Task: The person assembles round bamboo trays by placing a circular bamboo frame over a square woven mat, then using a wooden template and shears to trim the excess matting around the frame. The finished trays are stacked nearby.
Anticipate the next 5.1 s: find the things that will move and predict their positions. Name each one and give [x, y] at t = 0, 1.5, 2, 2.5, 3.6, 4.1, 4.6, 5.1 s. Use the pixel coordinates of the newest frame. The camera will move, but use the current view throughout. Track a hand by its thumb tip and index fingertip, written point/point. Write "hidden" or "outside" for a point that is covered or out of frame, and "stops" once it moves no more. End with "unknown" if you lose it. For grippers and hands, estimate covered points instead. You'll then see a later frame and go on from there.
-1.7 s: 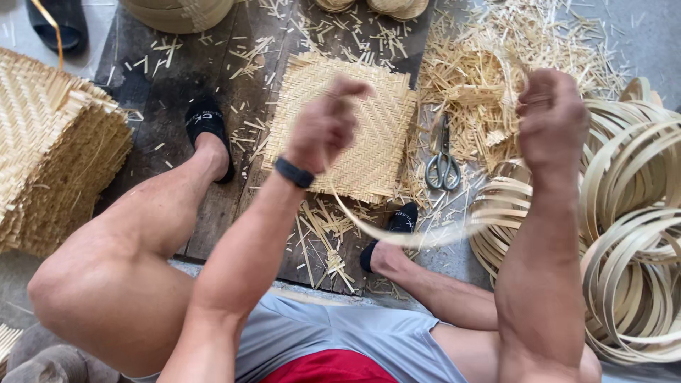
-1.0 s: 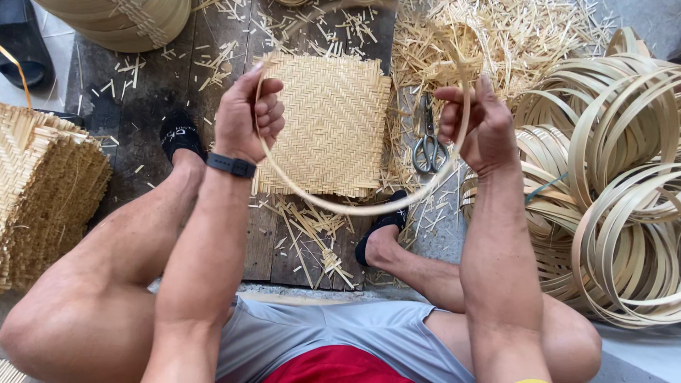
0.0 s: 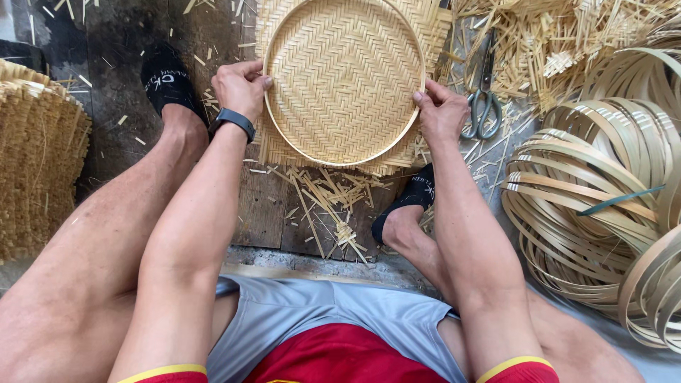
round bamboo hoop: [344, 77] [344, 79] [359, 94] [355, 94] [347, 102] [345, 103] [346, 83] [346, 83]
left hand: [269, 77]/[262, 56] [274, 78]/[267, 72] unknown
right hand: [416, 95]/[423, 78] [414, 91]/[418, 85] [336, 157]/[322, 107] [312, 170]/[321, 115] [406, 5]/[400, 20] [316, 10]/[330, 19] [519, 43]/[523, 41] [433, 96]/[436, 95]

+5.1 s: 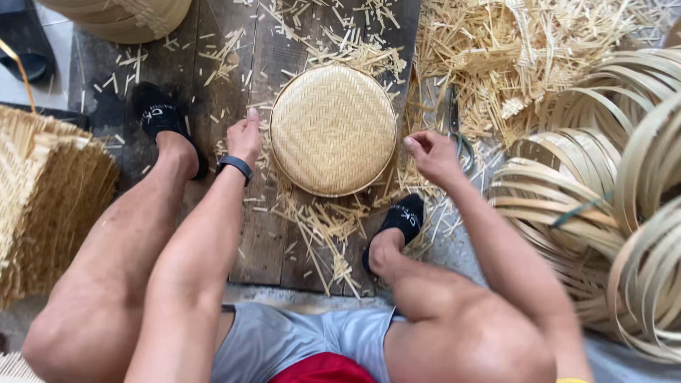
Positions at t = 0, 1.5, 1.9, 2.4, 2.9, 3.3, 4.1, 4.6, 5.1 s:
round bamboo hoop: [333, 132] [342, 154] [340, 153] [340, 160] [343, 154] [343, 154] [344, 158] [338, 159] [339, 166]
woven bamboo mat: [333, 130] [342, 155] [340, 154] [340, 161] [342, 153] [343, 153] [343, 158] [337, 160] [338, 166]
metal shears: [455, 130] [455, 130] [455, 130] [455, 130] [437, 178] [409, 162] [405, 148] stops
left hand: [253, 100]/[258, 123] [302, 149]/[270, 146] [329, 181]/[288, 152] [361, 162]/[317, 134] [372, 182]/[369, 141] [372, 182]/[370, 141] [356, 196]/[376, 156] [339, 201]/[368, 167] [372, 193]/[350, 150]
right hand: [406, 137]/[410, 137] [383, 149]/[398, 133] [353, 150]/[354, 116] [433, 147]/[443, 141] [421, 195]/[433, 195] [413, 180]/[429, 177] [415, 159]/[429, 156] [416, 160]/[426, 156] [405, 170]/[429, 156]

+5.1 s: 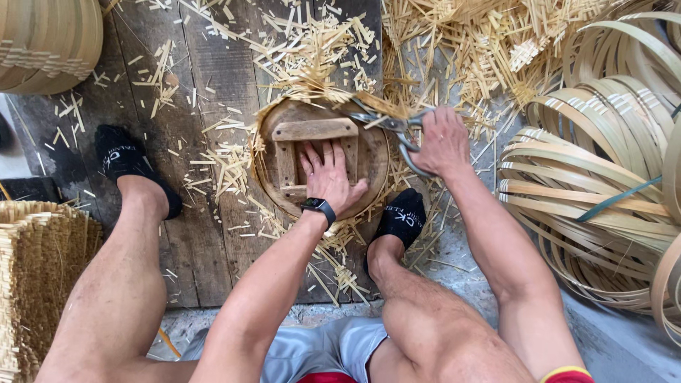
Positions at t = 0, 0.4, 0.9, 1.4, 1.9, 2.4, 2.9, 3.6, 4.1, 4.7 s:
metal shears: [396, 126] [406, 134] [393, 119] [377, 113] [379, 118] [379, 115] [381, 112] [415, 155] [393, 141] [382, 126]
left hand: [366, 183]/[332, 139] [368, 187]/[336, 139] [357, 200]/[339, 146] [337, 215]/[344, 158] [370, 169]/[319, 131] [359, 191]/[333, 138] [348, 205]/[341, 148] [355, 179]/[317, 141] [365, 150]/[309, 138] [369, 162]/[320, 139]
right hand: [401, 148]/[427, 127] [407, 153]/[435, 143] [406, 135]/[426, 125] [401, 131]/[419, 115] [398, 134]/[418, 120] [398, 135]/[416, 119] [394, 130]/[415, 115] [422, 174]/[442, 170] [415, 160]/[422, 156] [402, 144]/[416, 138]

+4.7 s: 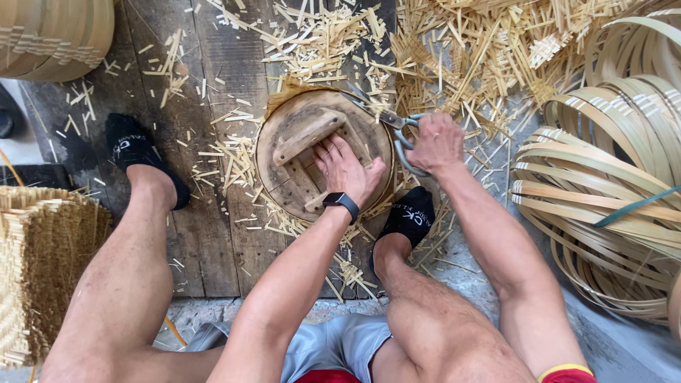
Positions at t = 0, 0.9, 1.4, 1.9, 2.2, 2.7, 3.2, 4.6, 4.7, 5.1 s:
round bamboo hoop: [325, 155] [325, 159] [326, 159] [328, 163] [327, 167] [324, 173] [326, 170] [336, 135] stops
round wooden template: [325, 155] [325, 159] [326, 159] [331, 169] [331, 169] [331, 169] [331, 169] [335, 137] stops
metal shears: [394, 121] [388, 115] [389, 115] [470, 101] [459, 113] stops
left hand: [379, 159]/[329, 134] [364, 201]/[344, 149] [347, 215]/[351, 162] [352, 191]/[346, 170] [365, 147]/[370, 99] [372, 111]/[356, 112] [348, 99]/[337, 106] [311, 196]/[302, 195] [317, 202]/[311, 201] [317, 195]/[305, 193]
right hand: [413, 141]/[428, 135] [412, 128]/[428, 122] [412, 129]/[425, 118] [438, 129]/[469, 129] [413, 166]/[431, 153] [383, 177]/[387, 173] [384, 179]/[389, 176] [397, 166]/[402, 162] [397, 167]/[403, 165] [390, 154]/[406, 140]

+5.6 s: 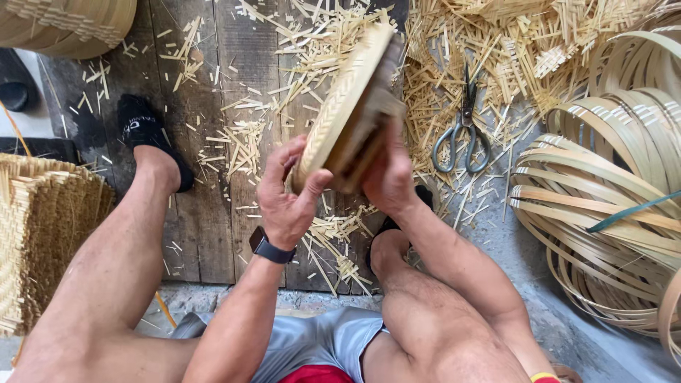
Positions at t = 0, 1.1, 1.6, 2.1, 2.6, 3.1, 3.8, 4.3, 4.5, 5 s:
round bamboo hoop: [343, 106] [322, 123] [344, 98] outside outside hidden hidden hidden hidden hidden
woven bamboo mat: [335, 106] [322, 123] [344, 98] outside outside hidden hidden hidden hidden hidden
round wooden template: [368, 122] hidden [226, 116] [226, 116] [226, 116] [226, 116] [226, 116] [226, 116] [226, 116] hidden
woven bamboo mat: hidden outside outside outside outside outside outside outside [237, 69] [328, 118]
left hand: [322, 169]/[297, 139] [335, 108]/[315, 80] [305, 183]/[323, 161] outside outside [82, 173]/outside outside outside [143, 26]/[151, 24] [267, 138]/[261, 128]
right hand: [403, 126]/[363, 111] [397, 183]/[401, 189] [400, 170]/[404, 179] [401, 167]/[406, 176] [402, 168]/[408, 178] [400, 163]/[405, 172] [400, 154]/[405, 160] [403, 144]/[405, 133] [422, 136]/[415, 101] [399, 135]/[407, 128]

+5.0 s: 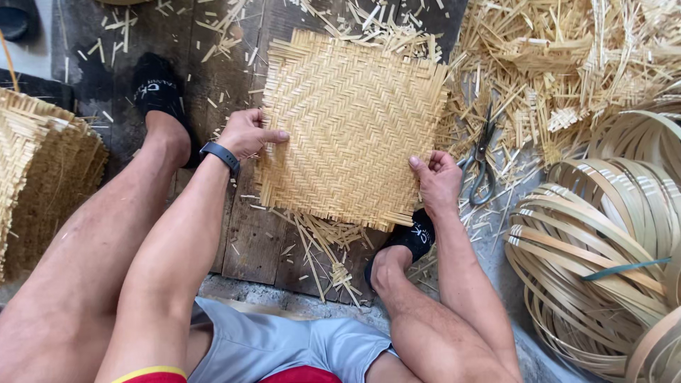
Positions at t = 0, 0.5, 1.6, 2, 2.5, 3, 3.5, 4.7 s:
woven bamboo mat: [351, 130] [347, 128] [345, 132] [343, 142] stops
round bamboo hoop: hidden hidden hidden hidden hidden outside outside [399, 137]
left hand: [287, 136]/[281, 125] [285, 138]/[272, 129] [347, 196]/[355, 146] [342, 199]/[349, 148] [332, 199]/[338, 146] [349, 162]/[341, 110] [365, 172]/[357, 122] [221, 27]/[262, 68]
right hand: [414, 160]/[421, 156] [371, 170]/[393, 139] [374, 171]/[402, 139] [384, 165]/[423, 140] [672, 365]/outside outside outside [629, 125]/[569, 165]

